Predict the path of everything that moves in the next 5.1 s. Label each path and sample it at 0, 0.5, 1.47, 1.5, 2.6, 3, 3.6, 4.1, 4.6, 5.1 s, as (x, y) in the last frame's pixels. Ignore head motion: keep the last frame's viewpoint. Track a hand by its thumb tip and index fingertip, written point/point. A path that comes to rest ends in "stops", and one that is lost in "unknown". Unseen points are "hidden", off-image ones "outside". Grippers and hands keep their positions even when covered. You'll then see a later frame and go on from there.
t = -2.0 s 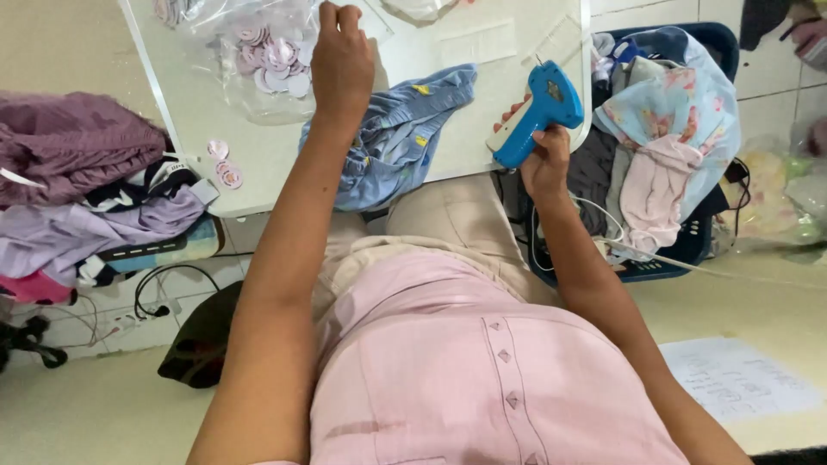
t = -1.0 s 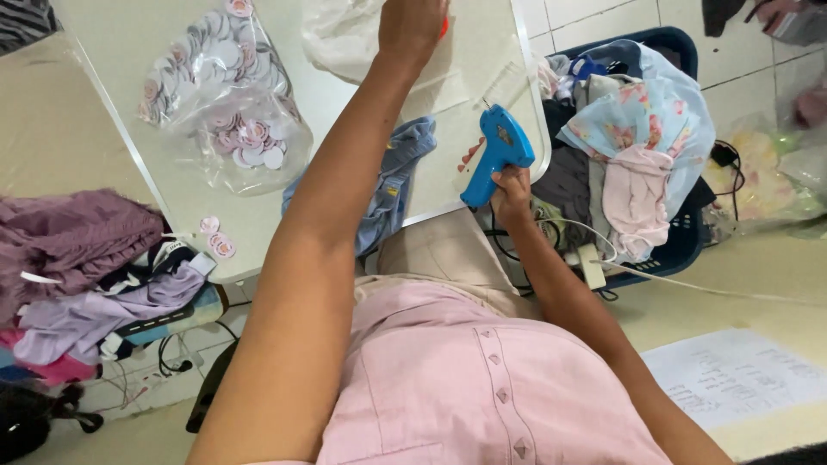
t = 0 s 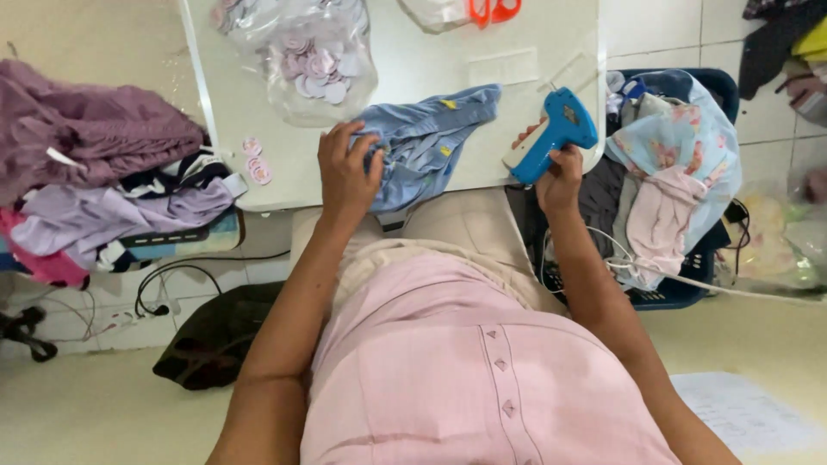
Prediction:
blue tagging gun: (557, 132) (475, 170) (433, 199) (433, 197) (472, 218) (475, 215) (493, 221) (484, 219) (505, 149) (514, 146)
blue garment with yellow print: (416, 145) (382, 159) (382, 159) (382, 159) (382, 159) (382, 159) (416, 147) (413, 154) (404, 177) (400, 172)
round pink paper tag: hidden hidden (320, 86) (320, 86) (409, 159) (427, 165) hidden hidden (490, 101) hidden
left hand: (380, 151)/(377, 140) (313, 141)/(320, 136) (316, 86)/(318, 90) (313, 86)/(315, 90) (409, 161)/(403, 144) (419, 165)/(418, 152) (408, 137)/(413, 121) (408, 132)/(417, 129) (401, 144)/(411, 139) (361, 129)/(373, 128)
right hand: (549, 153)/(543, 119) (472, 189)/(451, 158) (434, 212)/(410, 192) (435, 212)/(411, 192) (434, 239)/(439, 220) (436, 235)/(442, 216) (458, 237)/(460, 219) (450, 233)/(459, 214) (458, 166)/(471, 152) (480, 162)/(487, 148)

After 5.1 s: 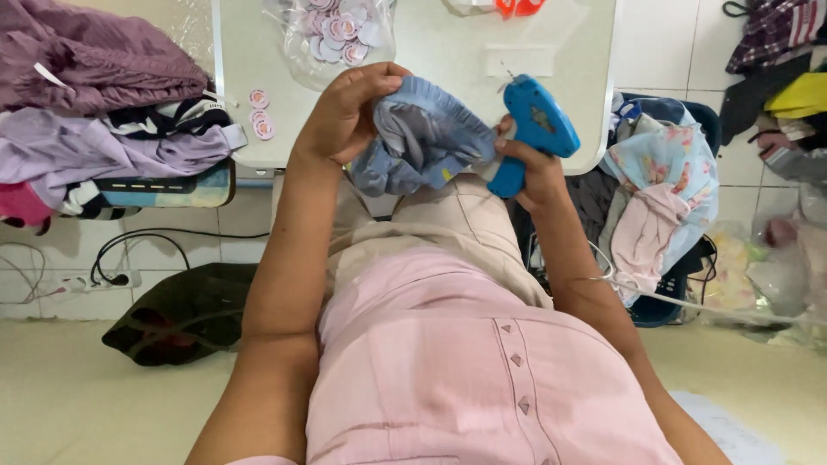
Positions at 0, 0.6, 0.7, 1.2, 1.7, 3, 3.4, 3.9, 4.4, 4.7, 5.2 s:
blue tagging gun: (532, 129) (581, 129) (583, 130) (562, 154) (512, 202) (502, 200) (499, 201) (491, 200) (472, 185) (449, 186) (461, 190)
blue garment with yellow print: (420, 139) (444, 147) (445, 147) (426, 150) (434, 144) (440, 131) (439, 134) (427, 129) (408, 155) (393, 159) (395, 134)
left hand: (396, 81)/(406, 84) (437, 132)/(435, 129) (437, 127)/(435, 126) (442, 114)/(437, 118) (441, 125)/(443, 124) (459, 146)/(465, 136) (473, 139)/(479, 118) (461, 139)/(471, 130) (437, 126)/(434, 100) (413, 127)/(410, 112) (426, 141)/(430, 141)
right hand: (498, 142)/(506, 129) (546, 145)/(549, 131) (546, 146)/(551, 131) (519, 155)/(531, 145) (475, 198)/(482, 191) (473, 191)/(482, 177) (479, 190)/(492, 188) (466, 192)/(479, 188) (446, 179)/(458, 174) (427, 182)/(434, 176) (431, 186)/(436, 176)

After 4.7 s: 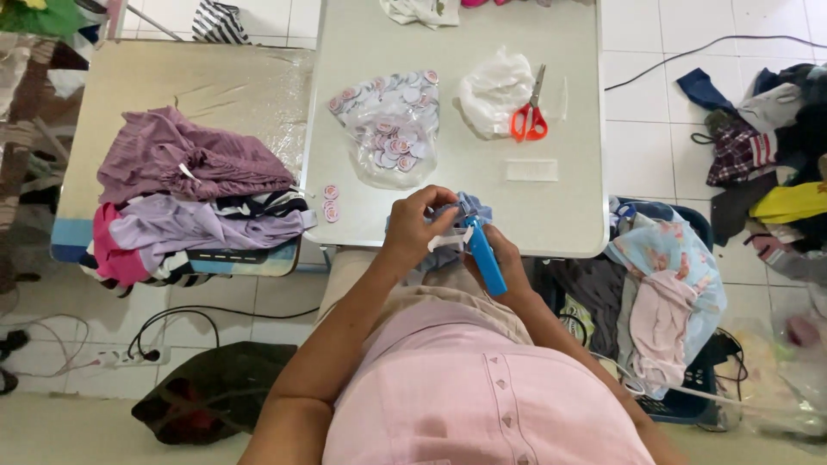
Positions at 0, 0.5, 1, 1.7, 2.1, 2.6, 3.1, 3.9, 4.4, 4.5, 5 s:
blue tagging gun: (483, 257) (492, 261) (512, 257) (528, 248) (537, 257) (535, 258) (532, 259) (536, 256) (529, 261) (536, 253) (543, 248)
blue garment with yellow print: (442, 232) (445, 215) (441, 213) (444, 203) (453, 206) (455, 206) (449, 209) (449, 208) (448, 212) (454, 215) (461, 211)
left hand: (457, 210)/(455, 200) (468, 220)/(471, 221) (488, 209)/(487, 202) (496, 211)/(499, 204) (502, 217)/(505, 210) (500, 225)/(502, 217) (492, 226)/(490, 223) (501, 231)/(501, 226) (491, 235)/(492, 228) (492, 247)/(494, 229) (520, 248)/(509, 227)
right hand: (465, 254)/(471, 249) (468, 258)/(472, 250) (484, 253)/(494, 250) (500, 261)/(495, 256) (518, 276)/(509, 269) (510, 277)/(505, 273) (507, 278)/(501, 273) (510, 277)/(506, 271) (490, 281)/(489, 269) (496, 265)/(502, 258) (517, 254)/(508, 236)

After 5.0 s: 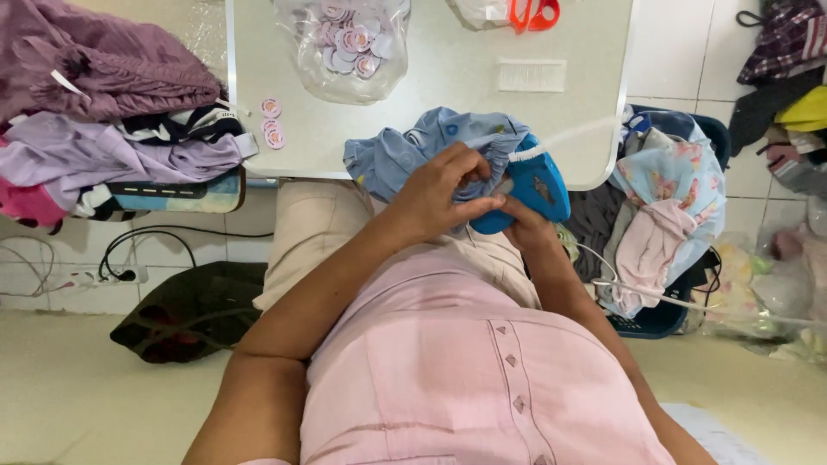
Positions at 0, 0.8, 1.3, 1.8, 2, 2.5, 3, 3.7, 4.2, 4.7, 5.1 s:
blue tagging gun: (532, 186) (539, 190) (533, 204) (529, 204) (525, 202) (529, 203) (525, 205) (529, 204) (530, 208) stops
left hand: (500, 203)/(490, 174) (501, 208)/(501, 191) (505, 177)/(508, 164) (496, 174)/(501, 161) (492, 176)/(499, 155) (499, 184)/(503, 161) (499, 187)/(497, 164) (481, 173)/(488, 160) (492, 181)/(493, 173) (475, 171)/(483, 166) (475, 169)/(475, 163)
right hand: (500, 193)/(492, 170) (480, 193)/(488, 162) (479, 208)/(474, 197) (484, 218)/(475, 201) (476, 222)/(472, 207) (509, 219)/(489, 186) (501, 218)/(489, 220) (497, 220)/(492, 225) (493, 221)/(481, 226) (482, 224)/(471, 215) (476, 214)/(469, 214)

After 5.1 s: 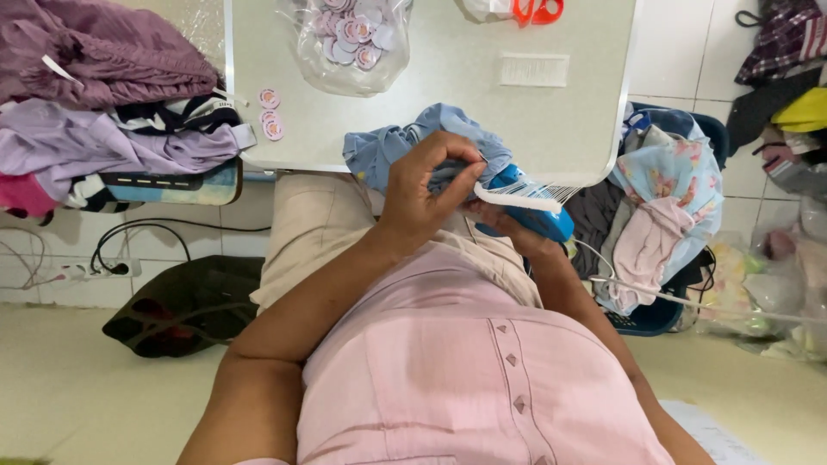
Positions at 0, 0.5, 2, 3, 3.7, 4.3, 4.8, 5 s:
blue tagging gun: (531, 208) (534, 213) (522, 204) (497, 218) (520, 231) (539, 195) stops
left hand: (479, 164)/(478, 157) (495, 193)/(499, 179) (478, 176)/(478, 159) (460, 165)/(457, 159) (410, 147)/(415, 146) (471, 191)/(473, 180) (469, 195)/(482, 183) (466, 185)/(479, 174)
right hand: (477, 209)/(469, 209) (466, 210)/(468, 200) (485, 221)/(468, 191) (456, 238)/(463, 214) (467, 235)/(470, 217) (470, 190)/(492, 181) (481, 176)/(497, 172) (482, 174)/(497, 171)

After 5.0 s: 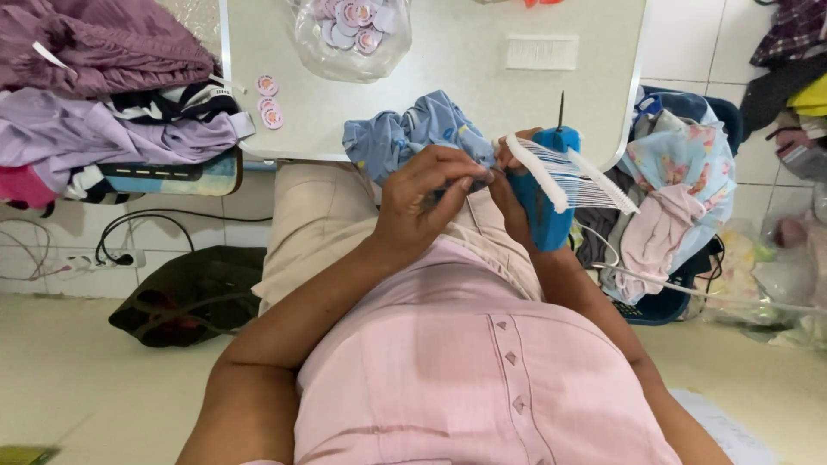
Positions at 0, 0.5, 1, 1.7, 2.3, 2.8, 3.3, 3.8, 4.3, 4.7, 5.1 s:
blue tagging gun: (548, 190) (541, 189) (544, 172) (531, 164) (539, 157) (534, 148) (519, 144) (521, 141) (516, 142) (520, 138) (540, 130)
round pink paper tag: hidden hidden (477, 170) (477, 172) (484, 172) (480, 168) (481, 162) (481, 164) (476, 162) (478, 163) (495, 162)
left hand: (471, 177)/(484, 166) (470, 165)/(474, 153) (461, 151)/(461, 149) (459, 148)/(456, 152) (468, 152)/(466, 154) (462, 147)/(461, 149) (472, 156)/(466, 155) (456, 150)/(461, 145) (470, 154)/(465, 148) (460, 153)/(463, 150) (445, 143)/(443, 144)
right hand: (487, 164)/(503, 162) (480, 162)/(495, 157) (480, 161)/(495, 161) (472, 163)/(482, 159) (481, 162)/(493, 154) (474, 163)/(487, 146) (470, 167)/(480, 150) (471, 162)/(477, 149) (470, 160)/(477, 151) (467, 155)/(475, 146) (485, 148)/(497, 137)

